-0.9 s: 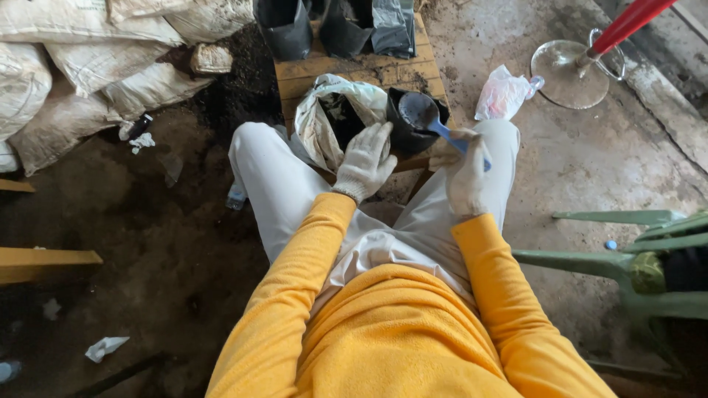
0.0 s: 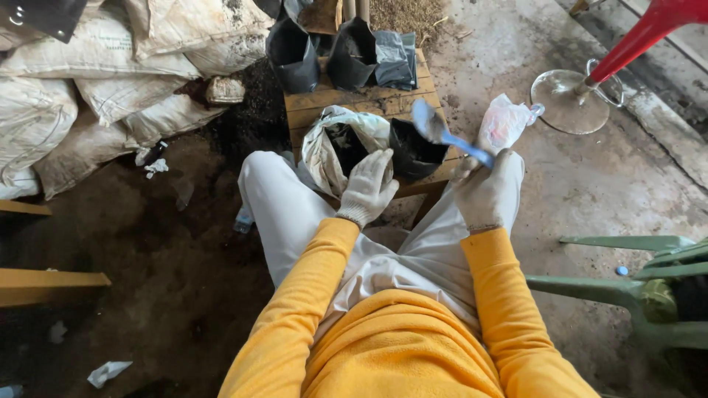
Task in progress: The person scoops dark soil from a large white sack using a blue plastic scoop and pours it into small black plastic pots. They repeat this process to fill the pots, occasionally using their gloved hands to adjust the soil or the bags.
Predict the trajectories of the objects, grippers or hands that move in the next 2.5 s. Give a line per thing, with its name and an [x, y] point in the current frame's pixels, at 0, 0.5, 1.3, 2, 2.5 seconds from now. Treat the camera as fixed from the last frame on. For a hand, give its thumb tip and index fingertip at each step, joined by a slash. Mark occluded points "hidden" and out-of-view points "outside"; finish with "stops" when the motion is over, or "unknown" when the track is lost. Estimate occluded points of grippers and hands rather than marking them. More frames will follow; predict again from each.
blue plastic scoop: [447, 136] [453, 135] [444, 158] stops
right hand: [511, 151]/[476, 134] [505, 151]/[482, 143] [486, 157]/[466, 156] [500, 162]/[470, 155] [498, 162]/[468, 155]

